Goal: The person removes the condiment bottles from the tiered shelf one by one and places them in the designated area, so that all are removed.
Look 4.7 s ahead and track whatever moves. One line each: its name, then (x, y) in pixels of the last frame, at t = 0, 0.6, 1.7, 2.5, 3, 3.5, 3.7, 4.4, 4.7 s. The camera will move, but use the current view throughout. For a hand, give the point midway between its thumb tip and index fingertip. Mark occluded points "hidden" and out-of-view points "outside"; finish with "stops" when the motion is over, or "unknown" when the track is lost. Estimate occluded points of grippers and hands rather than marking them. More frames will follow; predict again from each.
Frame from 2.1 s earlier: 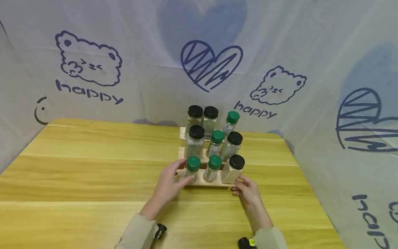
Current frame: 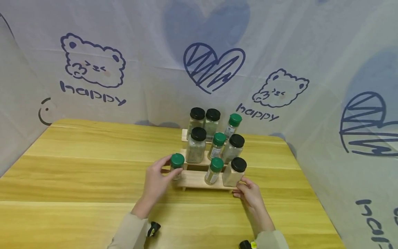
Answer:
small green-capped spice bottle: (177, 167) (168, 162) (170, 154) (173, 150) stops
left hand: (179, 160) (171, 156) (173, 147) (175, 144) (176, 144) (176, 144) (175, 144) (172, 148) (170, 149)

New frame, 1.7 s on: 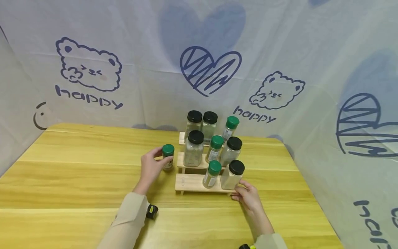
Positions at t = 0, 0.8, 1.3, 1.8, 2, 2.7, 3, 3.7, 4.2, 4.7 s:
left hand: (170, 150) (172, 147) (174, 147) (174, 147) (173, 147) (169, 151) (167, 153) (173, 155) (183, 159) (201, 165)

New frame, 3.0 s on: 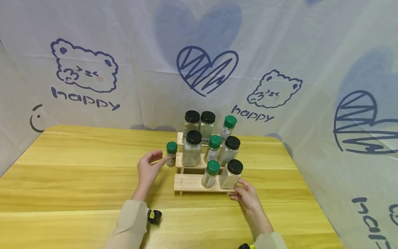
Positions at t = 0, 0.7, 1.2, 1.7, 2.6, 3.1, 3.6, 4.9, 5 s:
small green-capped spice bottle: (210, 174) (210, 174) (210, 174) (210, 174) (211, 174) (211, 174) (209, 174) (193, 176) (192, 176)
left hand: (166, 153) (171, 156) (181, 159) (199, 165) (213, 164) (212, 165) (210, 165) (194, 167) (192, 167)

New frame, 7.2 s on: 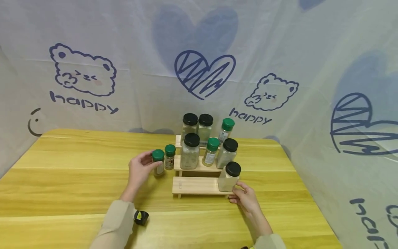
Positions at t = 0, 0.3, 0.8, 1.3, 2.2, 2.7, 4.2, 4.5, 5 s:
left hand: (160, 155) (160, 152) (158, 148) (159, 149) (158, 151) (155, 154) (168, 163) (177, 166) (190, 168)

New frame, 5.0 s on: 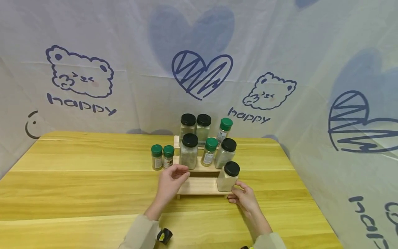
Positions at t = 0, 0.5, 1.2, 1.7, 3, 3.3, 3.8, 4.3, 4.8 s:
black-lidded jar of beige powder: (228, 177) (228, 177) (228, 177) (228, 177) (227, 179) (224, 179) (216, 179) (210, 180) (201, 179)
left hand: (188, 169) (204, 167) (220, 166) (225, 167) (225, 169) (222, 171) (215, 171) (208, 172) (199, 171)

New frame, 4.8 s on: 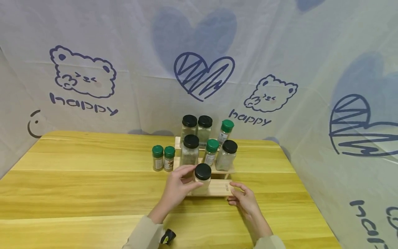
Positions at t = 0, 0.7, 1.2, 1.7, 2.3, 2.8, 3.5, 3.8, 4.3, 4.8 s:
black-lidded jar of beige powder: (201, 180) (185, 179) (172, 178) (161, 175) (147, 167) (142, 161) (144, 158) stops
left hand: (200, 172) (183, 172) (169, 171) (158, 169) (145, 162) (141, 155) (143, 153) stops

